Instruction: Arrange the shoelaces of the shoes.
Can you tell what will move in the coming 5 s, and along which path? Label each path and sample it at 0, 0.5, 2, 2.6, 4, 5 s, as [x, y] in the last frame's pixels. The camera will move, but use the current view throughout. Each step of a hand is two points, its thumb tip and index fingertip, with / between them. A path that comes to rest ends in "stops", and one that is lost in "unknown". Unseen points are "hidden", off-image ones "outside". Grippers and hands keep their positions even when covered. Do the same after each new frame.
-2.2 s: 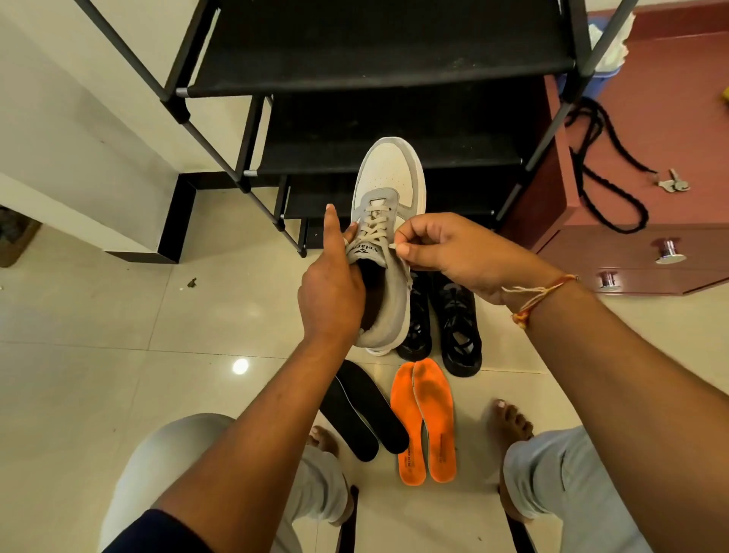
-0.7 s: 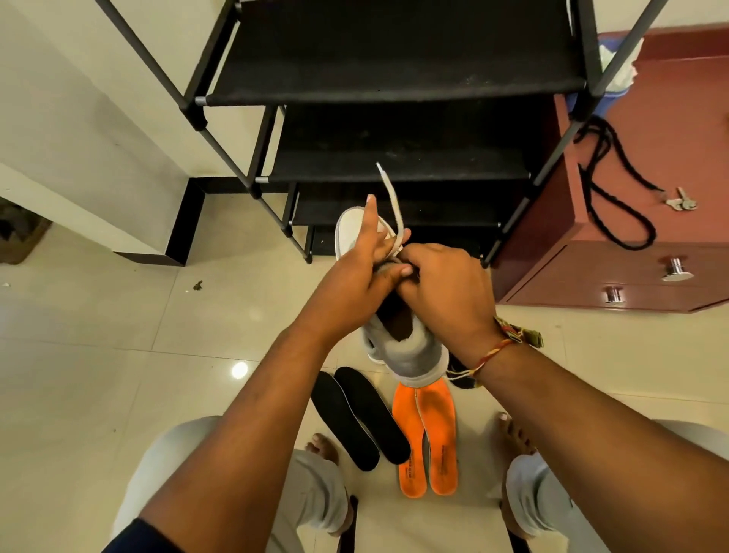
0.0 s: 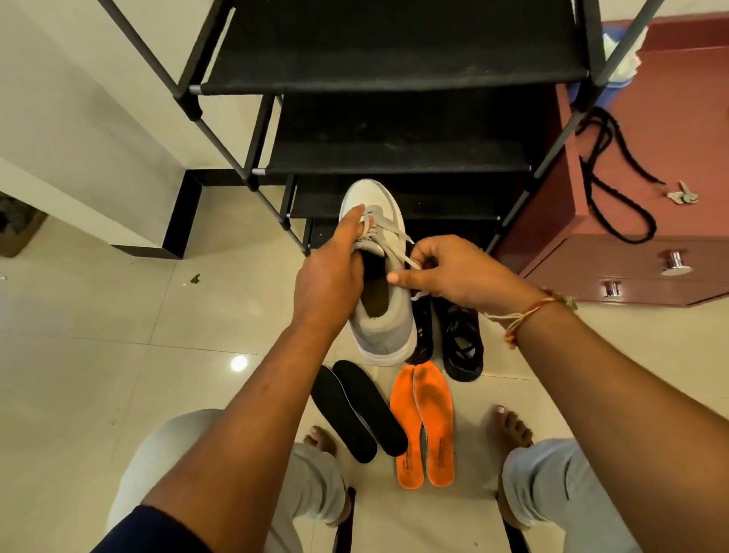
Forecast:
white and grey sneaker: [377, 269] [369, 274] [370, 260] [391, 250] [396, 236] [367, 244]
left hand: [358, 244]/[354, 199] [364, 256]/[357, 213] [353, 238]/[346, 204] [394, 252]/[397, 231] [392, 258]/[370, 238] [363, 286]/[359, 281]
right hand: [385, 277]/[409, 280] [402, 242]/[390, 227] [388, 274]/[411, 251] [420, 259]/[425, 258] [424, 249]/[432, 248] [389, 271]/[399, 260]

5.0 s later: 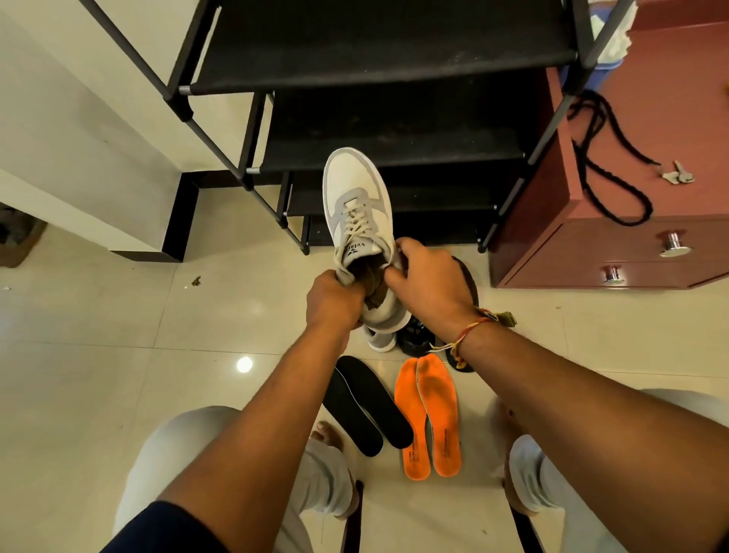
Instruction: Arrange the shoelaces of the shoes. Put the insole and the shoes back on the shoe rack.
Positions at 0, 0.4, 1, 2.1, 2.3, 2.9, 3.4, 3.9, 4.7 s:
white and grey sneaker: [362, 237] [318, 293] [319, 308] [337, 301] stops
orange insole: [411, 418] [411, 418] [411, 418] [408, 398] [407, 400] [401, 382] [400, 288] [426, 150] [441, 128]
orange insole: [440, 414] [440, 414] [440, 414] [433, 400] [429, 403] [429, 402] [429, 311] [467, 157] [502, 123]
left hand: [361, 279]/[357, 275] [323, 322]/[318, 325] [320, 331]/[316, 333] [414, 398]/[395, 393] [407, 402]/[393, 399] [398, 371]/[399, 374] [413, 301]/[419, 305] [437, 180]/[439, 180] [439, 146]/[424, 129]
right hand: [385, 263]/[395, 251] [363, 291]/[371, 292] [372, 334]/[378, 339] [441, 401]/[461, 400] [436, 403]/[454, 403] [439, 385]/[445, 391] [438, 307]/[433, 301] [448, 193]/[450, 193] [490, 162]/[497, 162]

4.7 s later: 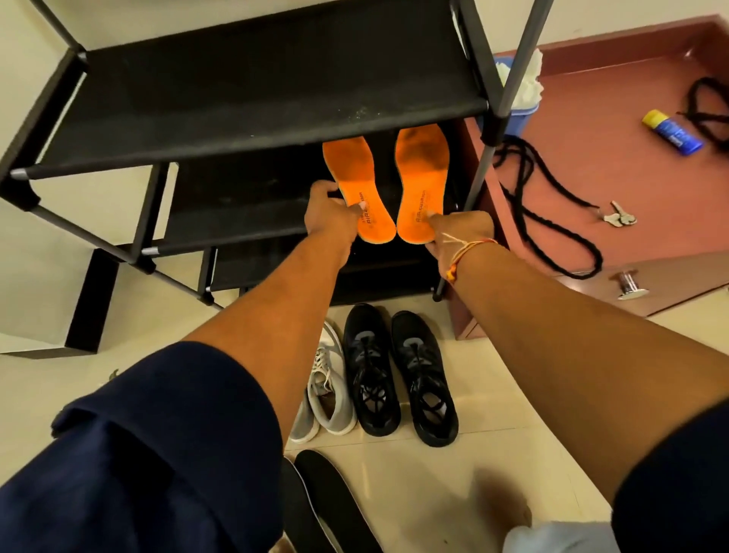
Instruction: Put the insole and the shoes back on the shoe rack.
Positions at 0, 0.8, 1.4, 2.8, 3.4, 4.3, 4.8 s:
black insole: [301, 511] [301, 511] [292, 508] [291, 506] [102, 427] [127, 223] [128, 227]
black insole: [337, 502] [337, 502] [326, 510] [336, 493] [262, 396] [265, 202] [242, 211]
left hand: [363, 206]/[343, 190] [342, 244]/[332, 237] [309, 506]/[302, 530] [311, 519]/[304, 518] [201, 416]/[203, 392] [211, 275]/[180, 228] [226, 272]/[189, 233]
right hand: [420, 220]/[429, 218] [424, 245]/[431, 248] [340, 491]/[348, 490] [352, 497]/[355, 494] [301, 396]/[296, 376] [290, 228]/[300, 241] [275, 246]/[285, 243]

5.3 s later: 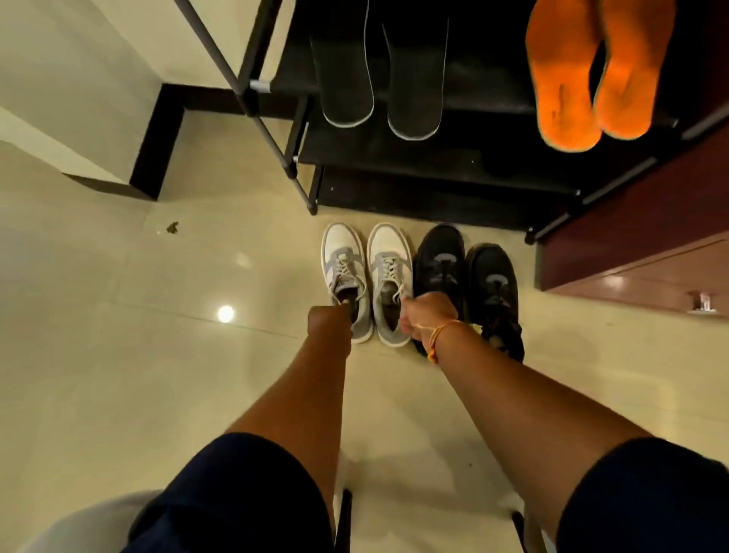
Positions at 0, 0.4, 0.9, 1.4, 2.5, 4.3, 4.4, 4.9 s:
white and grey sneaker: [346, 280] [345, 279] [337, 287] [321, 304] outside hidden hidden hidden
white and grey sneaker: [390, 282] [390, 279] [385, 281] [409, 294] outside hidden hidden hidden
black sneaker: [440, 274] [440, 274] [440, 274] [440, 274] [440, 274] [453, 292] [451, 291] [445, 286]
black sneaker: [494, 299] [494, 299] [494, 299] [494, 299] [494, 299] [511, 314] [508, 312] [501, 307]
right hand: [396, 294]/[404, 312] [386, 316]/[402, 331] [393, 328]/[400, 333] [434, 380]/[434, 372] outside [502, 361]/[504, 369] [504, 367]/[516, 364] [489, 369]/[500, 367]

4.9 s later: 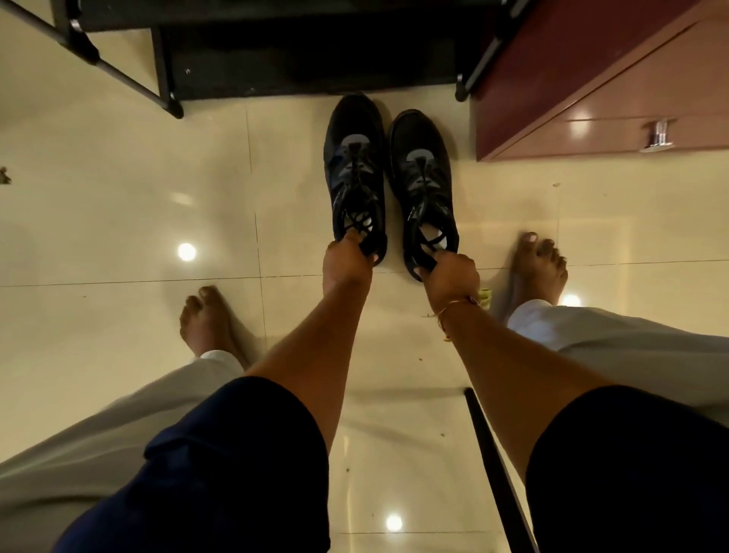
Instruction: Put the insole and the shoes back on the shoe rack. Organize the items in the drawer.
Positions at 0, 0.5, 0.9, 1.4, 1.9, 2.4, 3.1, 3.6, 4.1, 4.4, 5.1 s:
black sneaker: [355, 179] [329, 186] [267, 224] hidden hidden hidden hidden hidden hidden hidden hidden
black sneaker: [424, 192] [427, 204] [457, 259] hidden hidden hidden hidden hidden hidden hidden hidden
left hand: [370, 254]/[360, 237] [342, 304]/[332, 280] [302, 535]/[276, 486] unknown
right hand: [422, 266]/[435, 260] [423, 293]/[437, 246] outside/[528, 531] unknown

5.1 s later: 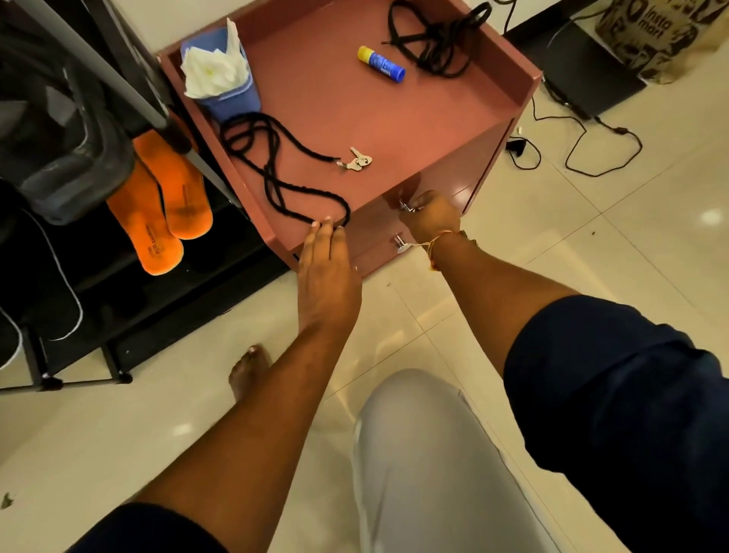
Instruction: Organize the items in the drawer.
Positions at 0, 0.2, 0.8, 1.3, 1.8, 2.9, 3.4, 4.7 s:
red-brown drawer: [404, 203] [416, 210] [428, 237] [432, 260] [442, 277] stops
clear plastic bag: hidden [419, 189] [419, 189] [432, 248] [401, 273] [412, 270] stops
black shoelace: [277, 166] [277, 166] [277, 166] [277, 166] [277, 166] [305, 235] [371, 288] [408, 285]
left hand: [353, 266]/[338, 227] [358, 277]/[348, 243] [381, 315]/[377, 303] [407, 368]/[407, 354] [356, 299]/[357, 297] [318, 254]/[311, 242] [379, 306]/[402, 304] [357, 233]/[356, 210]
right hand: [404, 212]/[410, 208] [411, 225]/[425, 222] [448, 282]/[458, 259] [493, 304]/[478, 308] [392, 244]/[390, 223] [306, 331]/[322, 319] [418, 240]/[400, 259] [441, 230]/[433, 255]

